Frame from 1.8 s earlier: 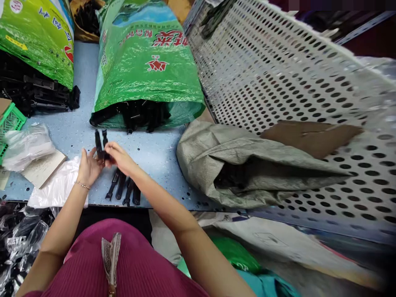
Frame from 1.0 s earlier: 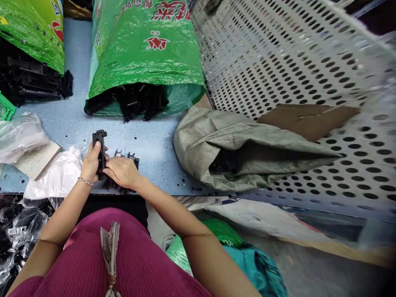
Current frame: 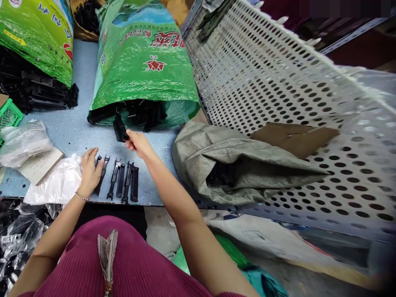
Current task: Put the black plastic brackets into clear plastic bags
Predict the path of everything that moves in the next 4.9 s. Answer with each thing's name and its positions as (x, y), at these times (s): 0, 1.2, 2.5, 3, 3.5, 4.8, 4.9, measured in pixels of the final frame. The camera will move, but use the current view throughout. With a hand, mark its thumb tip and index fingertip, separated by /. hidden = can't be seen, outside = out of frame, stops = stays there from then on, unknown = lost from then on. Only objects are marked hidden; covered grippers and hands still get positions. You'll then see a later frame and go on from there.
black plastic bracket set: hidden (103, 173) (104, 165) (111, 168) (115, 175) (102, 170) (102, 169)
black plastic bracket set: (120, 129) (112, 176) stops
black plastic bracket set: (100, 175) (125, 178) stops
left hand: (105, 157)/(99, 147) (103, 166)/(102, 160) (111, 174)/(102, 157) (113, 178)/(113, 156) (114, 185)/(114, 160) (106, 172)/(101, 157) (107, 172)/(100, 157)
right hand: (124, 132)/(124, 142) (112, 121)/(105, 115) (111, 146)/(117, 166) (119, 161)/(125, 177) (124, 169)/(128, 186) (106, 167)/(116, 164) (106, 162)/(113, 166)

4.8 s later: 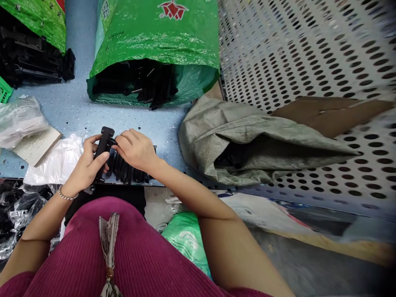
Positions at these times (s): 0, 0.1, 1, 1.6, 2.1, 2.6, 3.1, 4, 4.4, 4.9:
black plastic bracket set: (103, 151) (103, 150) (103, 147) (91, 144) (97, 152) (99, 155) (96, 154) (77, 177) (55, 195) hidden
clear plastic bag: hidden hidden hidden hidden hidden hidden (62, 166) (60, 165) (56, 192) hidden
left hand: (107, 154)/(101, 138) (109, 153)/(101, 137) (107, 152)/(95, 132) (96, 138)/(89, 130) (100, 142)/(94, 137) unknown
right hand: (107, 148)/(118, 145) (107, 142)/(115, 147) (110, 128)/(114, 144) (103, 150)/(106, 158) (133, 162)/(139, 149) (104, 180)/(104, 160) (98, 173)/(95, 167) (87, 175)/(78, 193) (75, 218)/(72, 207) (116, 171)/(118, 156)

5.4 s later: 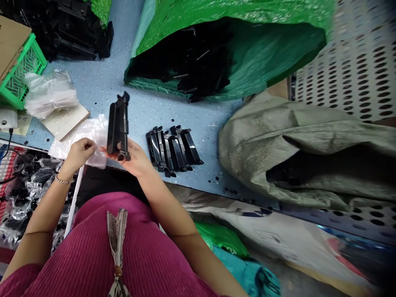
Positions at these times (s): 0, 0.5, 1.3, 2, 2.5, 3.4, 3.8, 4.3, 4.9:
black plastic bracket set: (118, 126) (120, 129) (109, 136) (104, 159) (82, 173) hidden hidden hidden hidden
black plastic bracket set: (157, 150) (157, 150) (157, 150) (157, 150) (157, 150) (136, 126) (120, 130) (115, 131) (93, 156)
clear plastic bag: (87, 142) (86, 142) (84, 143) (86, 139) (80, 169) hidden hidden hidden hidden
clear plastic bag: hidden hidden hidden hidden hidden (87, 140) (86, 141) (85, 141) (91, 154)
left hand: (95, 146)/(93, 148) (98, 154)/(100, 155) (91, 149)/(85, 143) (81, 152)/(87, 134) (84, 198)/(93, 185) (97, 146)/(94, 148) (89, 150)/(81, 147) (81, 150)/(89, 148) (100, 182)/(111, 163)
right hand: (118, 144)/(115, 143) (118, 143)/(117, 142) (109, 146)/(109, 145) (116, 167)/(112, 170) (110, 178)/(102, 174) (133, 139)/(127, 144) (116, 139)/(112, 144) (111, 139)/(108, 144) (99, 165)/(100, 172)

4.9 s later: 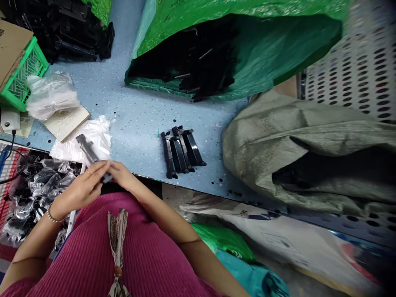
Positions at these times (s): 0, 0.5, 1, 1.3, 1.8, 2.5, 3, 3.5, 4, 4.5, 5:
black plastic bracket set: (173, 153) (174, 151) (155, 147) (109, 136) (121, 139) (113, 163) hidden hidden hidden hidden hidden
black plastic bracket set: (190, 148) (190, 148) (190, 148) (190, 148) (190, 148) (190, 148) (190, 148) (190, 148) (161, 143) (109, 138) (112, 164)
left hand: (100, 183)/(111, 165) (72, 179)/(72, 181) (102, 148)/(101, 152) (96, 149)/(90, 149) (80, 157)/(91, 152) (93, 166)/(101, 146) (72, 185)/(73, 185) unknown
right hand: (100, 166)/(100, 173) (175, 157)/(179, 148) (152, 159)/(151, 151) (110, 152)/(109, 150) (117, 153)/(114, 153) (111, 167)/(110, 172) (108, 180)/(102, 173) (147, 161)/(142, 156) (161, 154)/(159, 151) (105, 147)/(105, 148) (117, 172)/(111, 175)

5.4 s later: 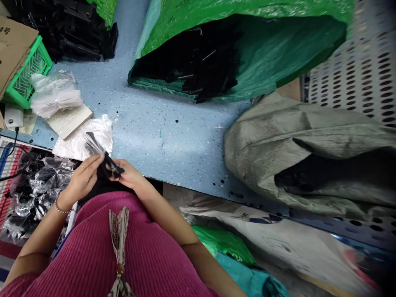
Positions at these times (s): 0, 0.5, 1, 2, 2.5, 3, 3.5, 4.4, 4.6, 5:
black plastic bracket set: (102, 156) (84, 168) hidden hidden hidden hidden hidden hidden hidden hidden
clear plastic bag: (95, 147) (84, 167) hidden hidden hidden hidden hidden hidden hidden hidden
black plastic bracket set: hidden hidden hidden hidden hidden hidden (178, 106) (154, 130) (154, 138) (163, 133)
left hand: (95, 169)/(104, 154) (94, 203)/(105, 188) (67, 169)/(69, 164) unknown
right hand: (105, 164)/(108, 167) (97, 188)/(93, 175) (115, 169)/(112, 166) (145, 161)/(143, 160) (170, 137)/(167, 135) (215, 72)/(218, 65) (170, 104)/(167, 100) (184, 81)/(184, 88) (192, 65)/(209, 56) (192, 64)/(193, 53)

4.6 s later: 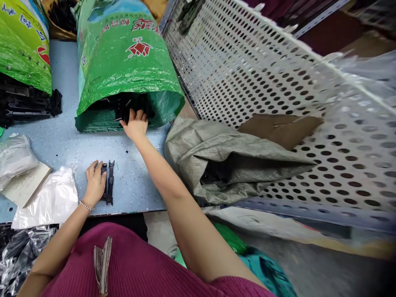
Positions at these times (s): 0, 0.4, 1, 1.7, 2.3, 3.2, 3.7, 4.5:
black plastic bracket set: hidden (114, 118) (93, 173) (88, 173) (101, 175) (105, 189) (101, 187) (93, 189)
left hand: (104, 172)/(103, 162) (99, 162)/(98, 152) unknown
right hand: (119, 117)/(129, 110) (116, 122)/(115, 113) (96, 149)/(100, 155) (101, 161)/(104, 173) (108, 171)/(115, 179) (114, 179)/(119, 201) (113, 186)/(115, 192) (107, 177)/(105, 170)

